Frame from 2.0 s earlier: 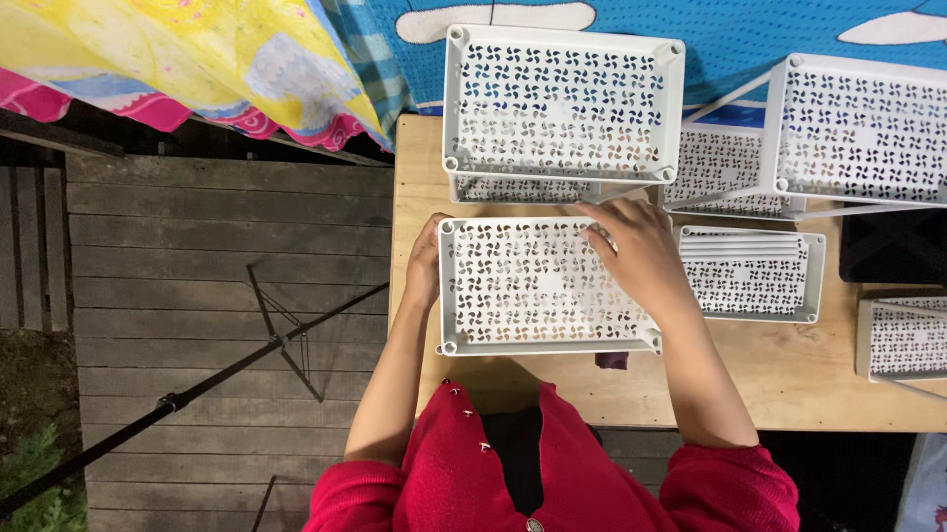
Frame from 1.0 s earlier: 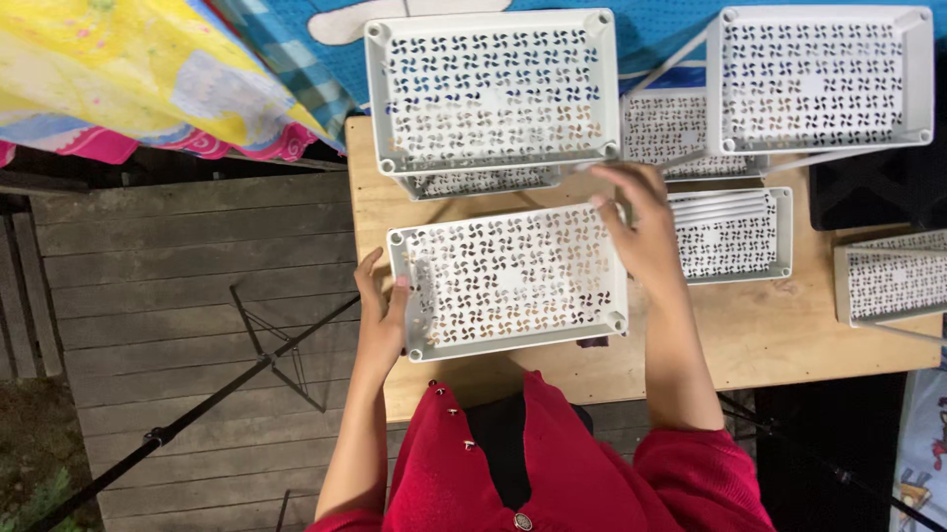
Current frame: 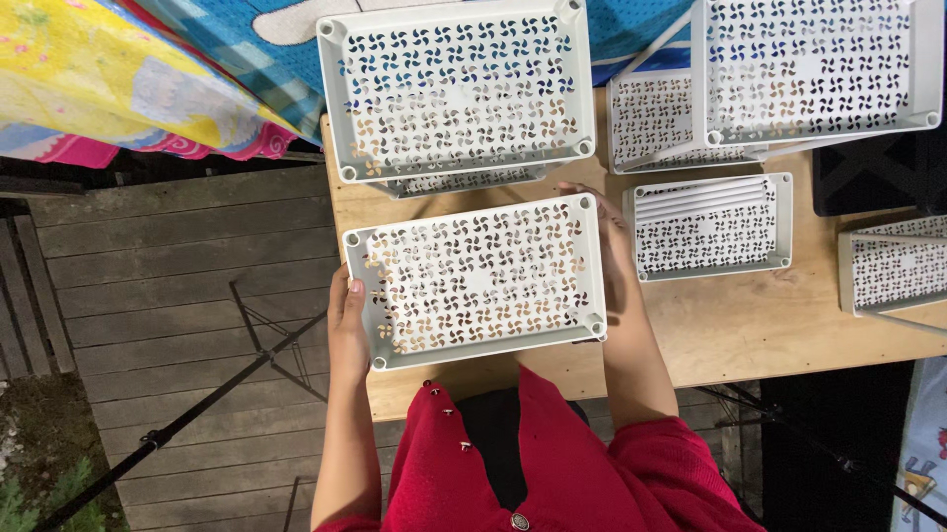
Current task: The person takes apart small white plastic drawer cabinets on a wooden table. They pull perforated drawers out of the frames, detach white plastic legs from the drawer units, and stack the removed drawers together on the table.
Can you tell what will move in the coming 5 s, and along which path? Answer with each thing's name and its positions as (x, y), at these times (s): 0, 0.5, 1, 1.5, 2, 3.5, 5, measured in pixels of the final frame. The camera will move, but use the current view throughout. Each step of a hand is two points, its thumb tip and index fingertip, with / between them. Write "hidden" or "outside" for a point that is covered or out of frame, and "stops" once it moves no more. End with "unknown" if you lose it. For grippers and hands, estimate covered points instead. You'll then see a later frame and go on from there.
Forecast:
white perforated tray: (478, 281) (483, 282) (529, 317) (619, 343) (756, 315) (700, 228) (719, 225)
white plastic leg: hidden hidden hidden hidden hidden (521, 326) (559, 294)
left hand: (356, 282)/(362, 262) (358, 281)/(364, 258) (402, 317)/(404, 281) (498, 352)/(482, 300) (652, 331)/(626, 280) (602, 258)/(594, 231) (506, 309)/(503, 284)
right hand: (593, 199)/(567, 186) (601, 239)/(606, 196) (643, 268)/(655, 235) (729, 299)/(742, 271) (836, 274)/(844, 252) (768, 225)/(772, 200) (554, 296)/(557, 260)

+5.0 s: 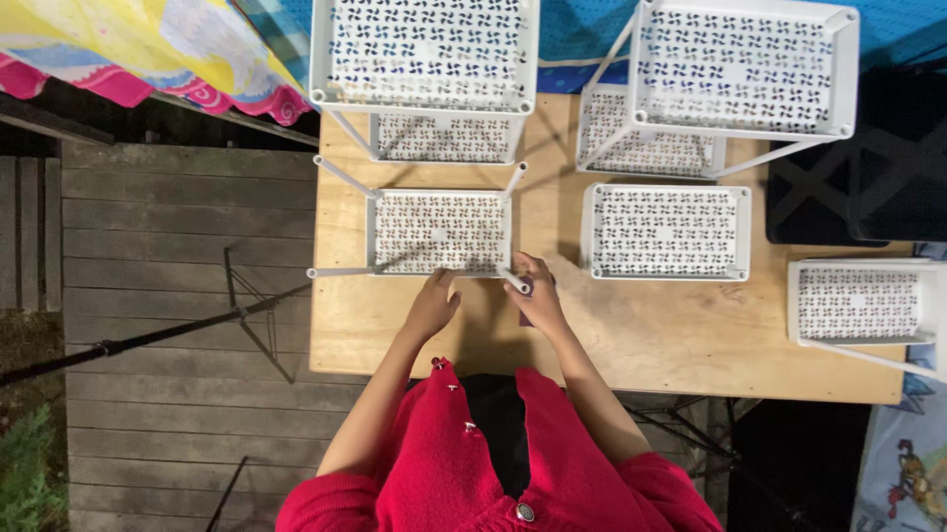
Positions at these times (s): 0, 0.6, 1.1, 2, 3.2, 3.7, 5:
white plastic leg: (513, 281) (531, 294) (530, 295) (530, 253) (538, 238) (542, 226) (432, 235)
white plastic leg: (515, 179) (515, 179) (515, 179) (515, 179) (527, 194) (533, 182) (439, 228)
left hand: (464, 290)/(464, 266) (477, 291)/(468, 240) (501, 290)/(498, 239) (507, 271)/(493, 220) (498, 286)/(507, 228) (497, 286)/(507, 228) (420, 269)/(381, 233)
right hand: (508, 280)/(514, 244) (502, 256)/(495, 259) (503, 252)/(496, 260) (515, 215)/(535, 189) (507, 185)/(509, 188) (508, 180)/(509, 186) (459, 243)/(452, 223)

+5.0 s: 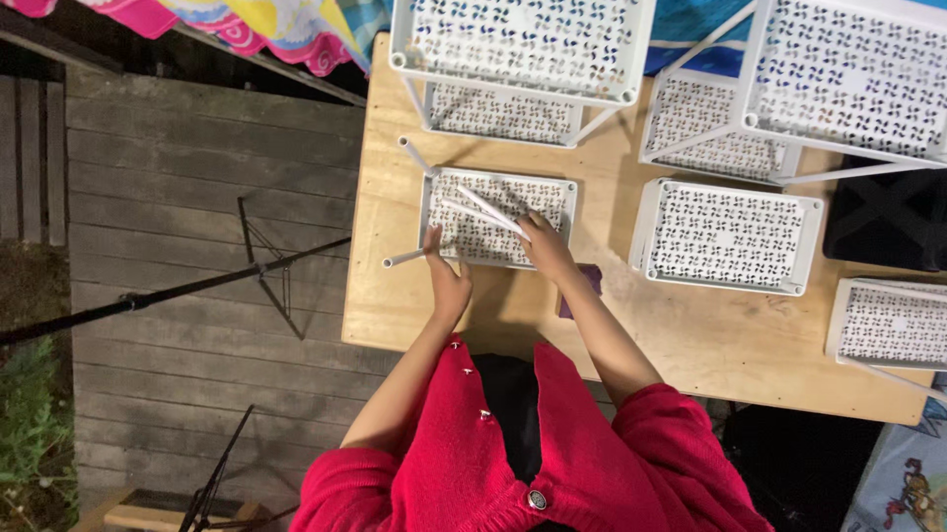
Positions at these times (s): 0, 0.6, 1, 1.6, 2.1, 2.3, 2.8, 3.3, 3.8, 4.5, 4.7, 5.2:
white plastic leg: (481, 216) (490, 240) (494, 253) (468, 261) stops
white plastic leg: (493, 211) (500, 244) (496, 246) (469, 255) stops
white plastic leg: (405, 257) (405, 257) (405, 257) (405, 257) (406, 252) (407, 259) (422, 260) (441, 253) (425, 211) (430, 213) (439, 216) (454, 239)
white plastic leg: (416, 157) (416, 157) (416, 157) (416, 157) (416, 157) (416, 157) (416, 157) (416, 157) (415, 165) (417, 176) (422, 171) (429, 190)
left hand: (466, 251)/(430, 210) (484, 247)/(492, 212) (481, 245)/(483, 211) (419, 273)/(414, 246) (414, 214)/(405, 165) (427, 228)/(425, 173) (422, 230)/(430, 183) (428, 234)/(419, 182) (430, 213)/(418, 171) (421, 191)/(413, 171) stops
right hand: (509, 227)/(503, 205) (504, 251)/(489, 225) (500, 252)/(494, 230) (442, 258)/(434, 232) (381, 235)/(388, 236) (383, 232)/(386, 240) (396, 215)/(398, 247) (420, 205)/(413, 226) (407, 163)/(414, 139) (396, 154)/(398, 151) (401, 154)/(403, 155) (409, 178)/(411, 162)

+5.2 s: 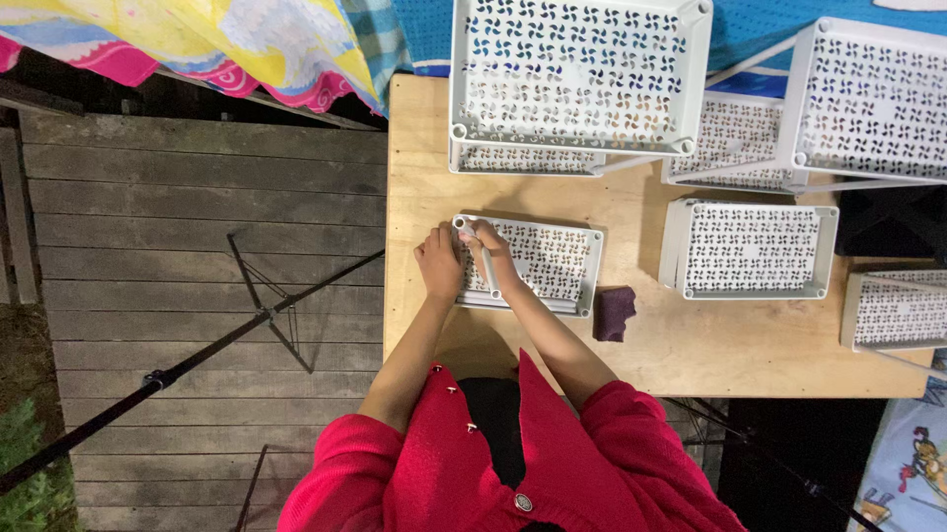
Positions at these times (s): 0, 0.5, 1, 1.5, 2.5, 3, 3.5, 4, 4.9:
white perforated tray: (527, 265) (523, 263) (524, 264) (524, 264) (523, 270) (554, 284) (642, 279) (713, 276) (749, 263)
white plastic leg: (490, 272) (493, 242) (502, 262) (499, 280) (644, 273) stops
white plastic leg: (465, 228) (474, 250) (509, 263) (500, 272) (644, 266) stops
left hand: (462, 232)/(451, 204) (441, 223)/(441, 207) (481, 284)/(498, 248) (470, 291)/(483, 264) (445, 285)/(449, 255) (466, 300)/(468, 276) (551, 301)/(549, 284) (619, 297)/(619, 275) (647, 287)/(651, 253)
right hand: (451, 222)/(451, 206) (506, 261)/(505, 242) (524, 283)/(514, 264) (534, 284)/(529, 266) (595, 288)/(602, 254) (632, 310)/(642, 280) (719, 299)/(730, 272) (784, 295)/(797, 267) (811, 293)/(825, 266)

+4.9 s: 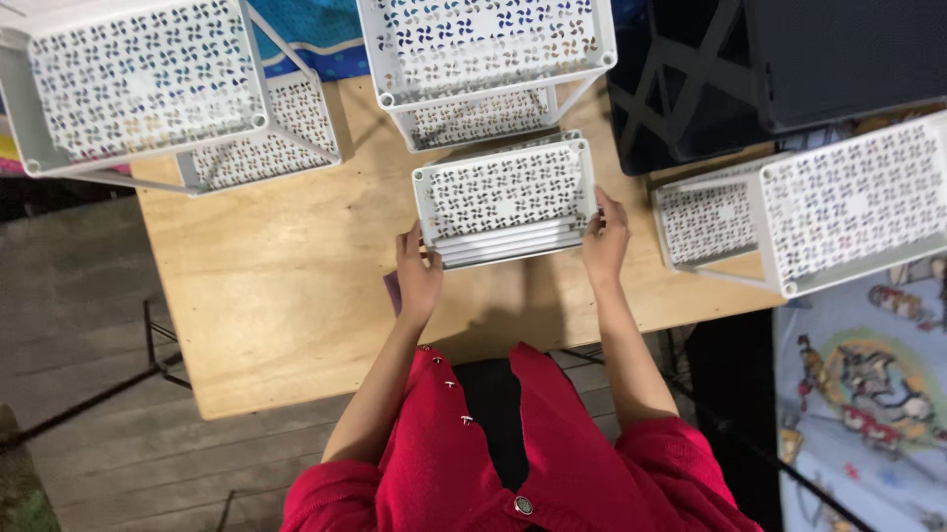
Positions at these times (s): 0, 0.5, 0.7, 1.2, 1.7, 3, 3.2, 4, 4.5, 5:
white two-tier perforated rack: (139, 83) (139, 83) (139, 83) (139, 83) (139, 83) (139, 83) (133, 70) (145, 101) (176, 170) (207, 214)
left hand: (432, 253)/(421, 219) (438, 239)/(415, 207) (442, 238)/(418, 209) (439, 234)/(413, 210) (364, 255)/(328, 231) (99, 173)/(56, 148) (98, 173)/(75, 149) (111, 197)/(87, 183) (139, 253)/(115, 237) (158, 283)/(140, 268)
right hand: (597, 217)/(596, 185) (586, 199)/(585, 167) (578, 201)/(588, 164) (578, 205)/(596, 161) (479, 218)/(470, 187) (310, 132)/(329, 87) (302, 119)/(325, 82) (309, 154)/(330, 110) (333, 206)/(348, 166) (355, 250)/(370, 210)

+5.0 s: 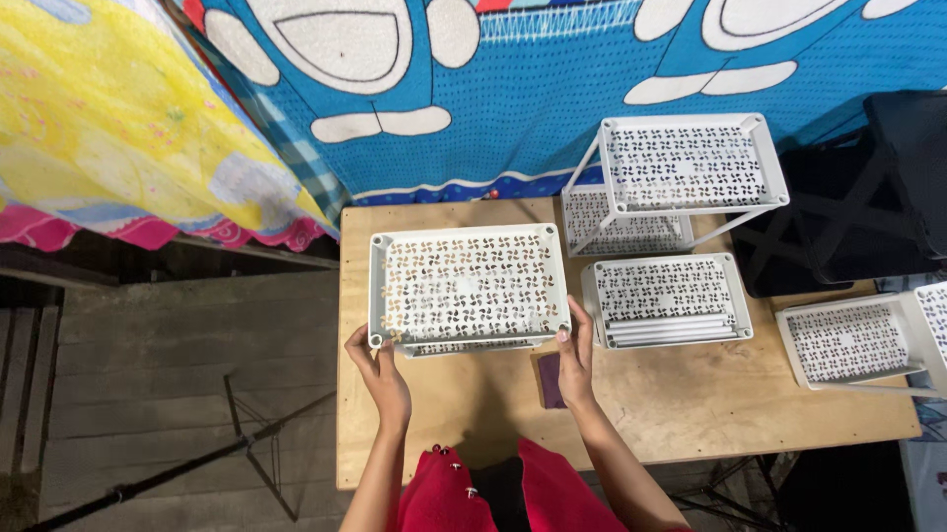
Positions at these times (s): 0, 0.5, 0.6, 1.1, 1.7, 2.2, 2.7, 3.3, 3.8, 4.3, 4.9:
white two-tier perforated rack: (468, 285) (470, 292) (470, 292) (469, 292) (474, 287) (468, 285) (469, 287) (470, 297) (467, 303) (467, 315) (470, 317)
left hand: (384, 341)/(371, 326) (381, 324)/(365, 298) (382, 328)/(372, 299) (383, 340)/(371, 306) (372, 348)/(388, 328) (381, 346)/(399, 343) (380, 348)/(390, 351) (365, 308)/(375, 294) (368, 311)/(381, 305) (363, 323)/(374, 317) (365, 319)/(372, 317)
right hand: (564, 331)/(570, 301) (571, 342)/(571, 307) (572, 342)/(572, 306) (573, 341)/(573, 311) (551, 342)/(548, 321) (443, 356)/(419, 339) (444, 359)/(419, 341) (582, 259)/(577, 245) (564, 249)/(544, 240) (568, 260)/(546, 258) (571, 262)/(554, 251)

